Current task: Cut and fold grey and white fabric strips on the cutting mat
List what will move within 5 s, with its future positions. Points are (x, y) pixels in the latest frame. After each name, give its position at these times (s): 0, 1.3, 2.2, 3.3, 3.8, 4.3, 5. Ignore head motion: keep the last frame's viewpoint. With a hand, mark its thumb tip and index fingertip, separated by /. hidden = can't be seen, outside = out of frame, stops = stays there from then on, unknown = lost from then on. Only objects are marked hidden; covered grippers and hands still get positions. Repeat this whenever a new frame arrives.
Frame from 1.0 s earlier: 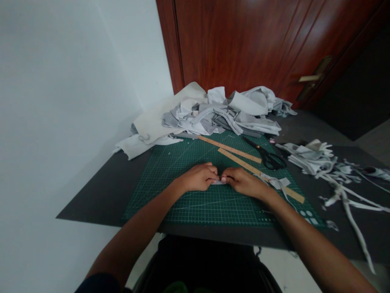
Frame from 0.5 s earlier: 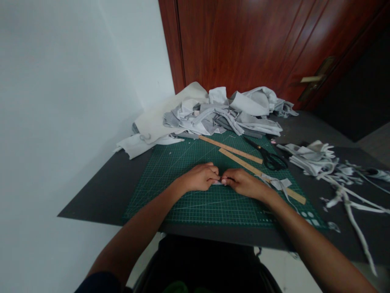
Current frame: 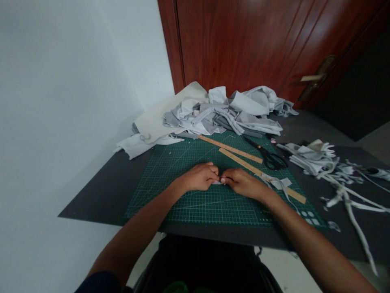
wide wooden ruler: (260, 174) (260, 174) (257, 171) (277, 149) (262, 173) (243, 184) (222, 189)
left hand: (217, 182)/(214, 185) (216, 181)/(215, 185) (216, 177)/(222, 178) (205, 174)/(207, 166) (203, 180)/(209, 170) (208, 171)/(209, 167) (216, 182)/(224, 167)
right hand: (222, 179)/(224, 187) (223, 181)/(224, 188) (242, 162)/(249, 163) (270, 147)/(275, 155) (250, 147)/(257, 158) (233, 158)/(238, 171) (221, 167)/(227, 181)

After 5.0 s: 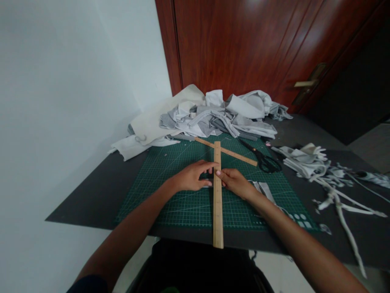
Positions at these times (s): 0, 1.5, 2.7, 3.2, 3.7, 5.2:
wide wooden ruler: (218, 192) (217, 198) stops
left hand: (212, 185)/(219, 170) (209, 185)/(221, 173) (208, 184)/(211, 183) (208, 184)/(212, 183) (209, 184)/(212, 182) (210, 183)/(216, 179)
right hand: (216, 170)/(222, 184) (223, 183)/(222, 183) (221, 185)/(217, 178) (220, 186)/(217, 178) (217, 191)/(218, 172) (213, 202)/(212, 171)

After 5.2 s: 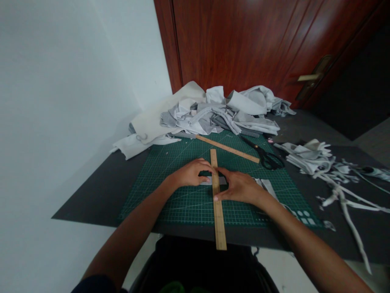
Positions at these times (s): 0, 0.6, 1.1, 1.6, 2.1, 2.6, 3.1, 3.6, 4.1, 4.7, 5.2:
left hand: (211, 181)/(217, 176) (210, 180)/(218, 178) (212, 181)/(215, 179) (213, 184)/(216, 179) (201, 175)/(203, 171) (202, 178)/(204, 173) (203, 178)/(206, 171) (204, 174)/(206, 171) (203, 179)/(206, 171) (205, 180)/(207, 171) (211, 180)/(209, 172)

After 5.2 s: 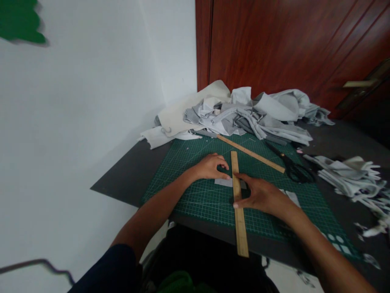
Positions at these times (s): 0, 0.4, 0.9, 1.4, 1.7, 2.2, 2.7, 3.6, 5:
left hand: (229, 180)/(228, 172) (230, 182)/(228, 171) (231, 181)/(228, 171) (230, 181)/(231, 182) stops
right hand: (235, 204)/(233, 175) (235, 204)/(233, 175) (235, 204)/(234, 175) (234, 205)/(233, 174) (236, 206)/(234, 170) (240, 208)/(237, 171) (238, 206)/(236, 170) (237, 199)/(237, 173) (247, 180)/(246, 183)

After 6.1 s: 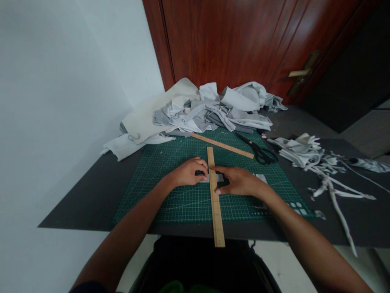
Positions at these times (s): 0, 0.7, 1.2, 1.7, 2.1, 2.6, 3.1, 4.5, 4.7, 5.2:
left hand: (208, 179)/(208, 179) (207, 180)/(207, 179) (204, 167)/(205, 169) (200, 177)/(201, 176) (200, 178)/(200, 178) (199, 178)/(200, 178) (199, 178)/(200, 178) (209, 172)/(212, 173) (210, 180)/(216, 178) (209, 180)/(214, 182)
right hand: (217, 193)/(210, 168) (213, 198)/(210, 167) (214, 198)/(212, 166) (215, 198)/(212, 167) (214, 198)/(211, 167) (214, 198)/(211, 167) (214, 197)/(211, 167) (226, 184)/(221, 173) (231, 182)/(222, 174) (228, 186)/(223, 178)

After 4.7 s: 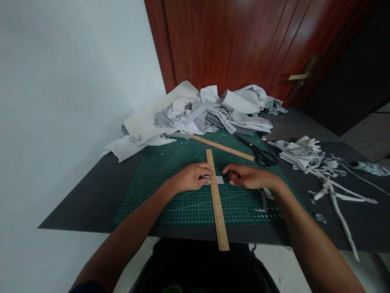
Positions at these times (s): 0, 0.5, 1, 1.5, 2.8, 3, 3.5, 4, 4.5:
left hand: (210, 182)/(216, 180) (209, 182)/(214, 184) (210, 182)/(213, 184) (209, 182)/(215, 186) (213, 186)/(213, 186) (214, 192)/(210, 184) stops
right hand: (231, 184)/(223, 176) (228, 188)/(223, 180) (221, 199)/(228, 189) (221, 201)/(229, 189) (231, 183)/(225, 178) (229, 178)/(227, 174) (218, 176)/(216, 176) stops

